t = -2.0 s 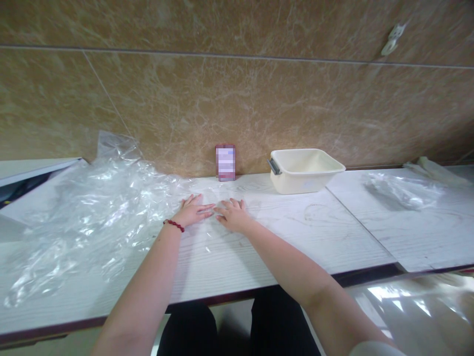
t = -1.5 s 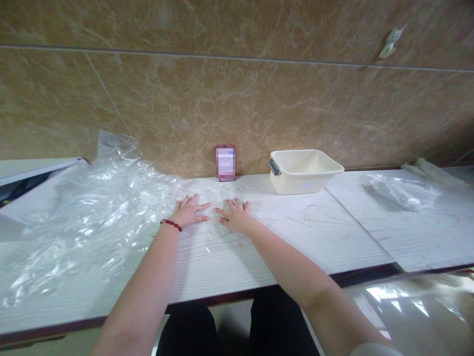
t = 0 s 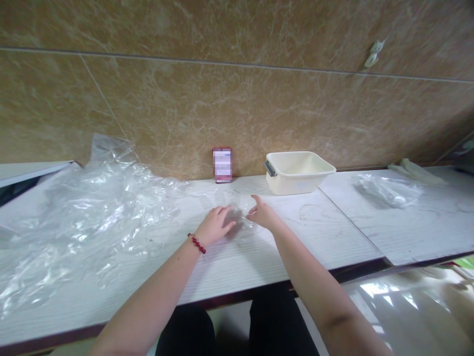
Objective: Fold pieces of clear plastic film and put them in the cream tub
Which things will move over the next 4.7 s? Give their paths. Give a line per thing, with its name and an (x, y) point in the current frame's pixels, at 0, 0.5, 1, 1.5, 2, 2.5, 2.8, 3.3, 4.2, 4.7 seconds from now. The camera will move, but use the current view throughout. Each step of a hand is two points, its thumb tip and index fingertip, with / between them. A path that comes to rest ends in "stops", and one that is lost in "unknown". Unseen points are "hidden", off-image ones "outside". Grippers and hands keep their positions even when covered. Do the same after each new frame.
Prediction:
piece of clear plastic film: (233, 219) (235, 218) (235, 222) (234, 225) (233, 226) (233, 226) (233, 226) (231, 225) (224, 236) (224, 236)
left hand: (236, 223)/(233, 206) (239, 206)/(234, 202) (230, 218)/(234, 213) (229, 219)/(231, 216) (229, 221)/(232, 218) (228, 223)/(230, 219) (227, 223)/(229, 221) (226, 221)/(227, 212) (201, 267)/(207, 248) (201, 259)/(204, 258)
right hand: (247, 218)/(251, 197) (245, 224)/(242, 201) (243, 227)/(238, 213) (241, 227)/(235, 218) (243, 222)/(237, 214) (243, 224)/(238, 218) (241, 223)/(237, 219) (240, 223)/(237, 217) (242, 235)/(242, 213) (252, 257)/(250, 233)

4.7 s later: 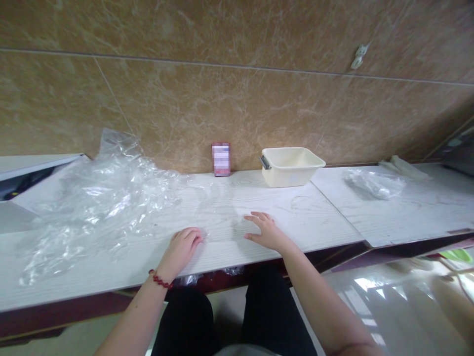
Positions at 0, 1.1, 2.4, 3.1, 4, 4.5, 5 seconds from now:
piece of clear plastic film: (222, 222) (219, 231) (221, 214) (221, 211) (220, 209) stops
left hand: (201, 239)/(203, 240) (196, 256)/(199, 255) (204, 212)/(204, 212) (208, 205)/(210, 202) (206, 207)/(207, 199) (202, 206)/(201, 201) (195, 211)/(193, 204)
right hand: (246, 237)/(245, 218) (244, 256)/(233, 252) (237, 205)/(239, 205) (236, 201)/(237, 201) (233, 201)/(236, 199) stops

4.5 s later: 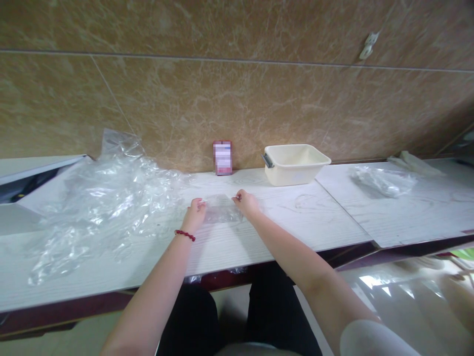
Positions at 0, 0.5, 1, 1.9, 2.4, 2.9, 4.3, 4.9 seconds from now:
left hand: (204, 206)/(203, 200) (198, 211)/(196, 204) (207, 209)/(209, 201) (207, 218)/(201, 210) (202, 211)/(197, 204) (205, 205)/(204, 199) (227, 213)/(221, 201) (228, 213)/(219, 202)
right hand: (234, 199)/(237, 198) (232, 198)/(235, 198) (232, 200)/(235, 200) (220, 213)/(218, 204) (218, 218)/(215, 206) (217, 219)/(214, 208) (239, 205)/(245, 188) (241, 222)/(230, 208)

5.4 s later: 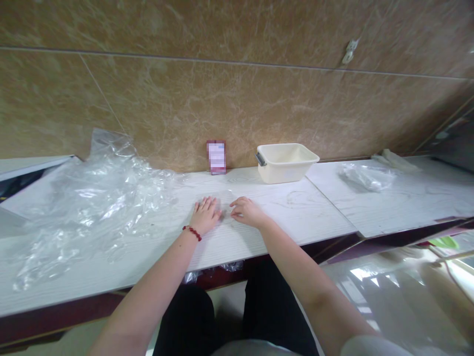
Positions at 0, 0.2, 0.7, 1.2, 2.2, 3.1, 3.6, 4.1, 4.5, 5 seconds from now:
piece of clear plastic film: (226, 209) (227, 209) (227, 209) (228, 208) (220, 202) (218, 197) (218, 198) (216, 191) stops
left hand: (220, 211)/(217, 200) (224, 219)/(226, 213) (225, 214)/(227, 216) (220, 211)/(225, 205) (210, 194)/(216, 191) (206, 196)/(210, 190) (208, 195)/(211, 192) (205, 196)/(206, 187) stops
right hand: (233, 217)/(232, 217) (235, 216)/(232, 217) (234, 219)/(230, 212) (234, 209)/(233, 198) (228, 195)/(225, 194) (231, 190)/(230, 190) (230, 188)/(232, 190) (229, 189)/(233, 184) (225, 193)/(226, 194) (227, 191)/(230, 197)

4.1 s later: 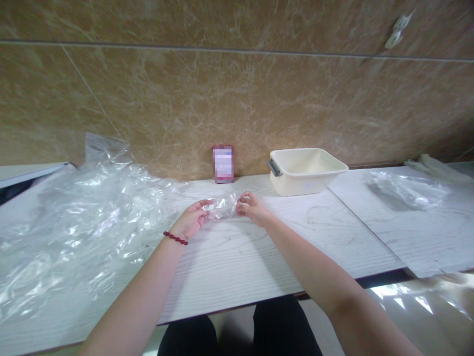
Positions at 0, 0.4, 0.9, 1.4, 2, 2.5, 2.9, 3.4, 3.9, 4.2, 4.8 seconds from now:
left hand: (209, 213)/(211, 202) (208, 214)/(211, 201) (210, 213)/(210, 201) (212, 216)/(214, 202) (214, 217)/(214, 203) (214, 221)/(219, 210) (212, 217)/(216, 204) (215, 214)/(216, 201) (215, 221)/(217, 203) (215, 222)/(217, 202) (215, 226)/(218, 204)
right hand: (237, 206)/(242, 198) (233, 210)/(233, 209) (235, 207)/(238, 214) (236, 205)/(238, 208) (236, 209)/(238, 204) (241, 210)/(238, 211) (240, 203)/(241, 199) (236, 211)/(237, 210) (238, 209)/(240, 205) (240, 206)/(242, 192) (238, 205)/(237, 205)

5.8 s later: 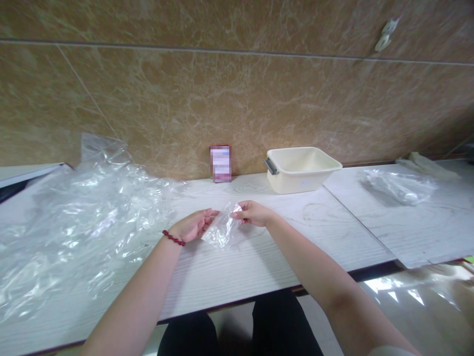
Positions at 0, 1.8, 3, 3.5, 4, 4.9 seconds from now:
left hand: (213, 210)/(223, 214) (225, 211)/(230, 207) (225, 213)/(230, 209) (226, 213)/(231, 209) (226, 213)/(230, 211) (159, 205)/(142, 198)

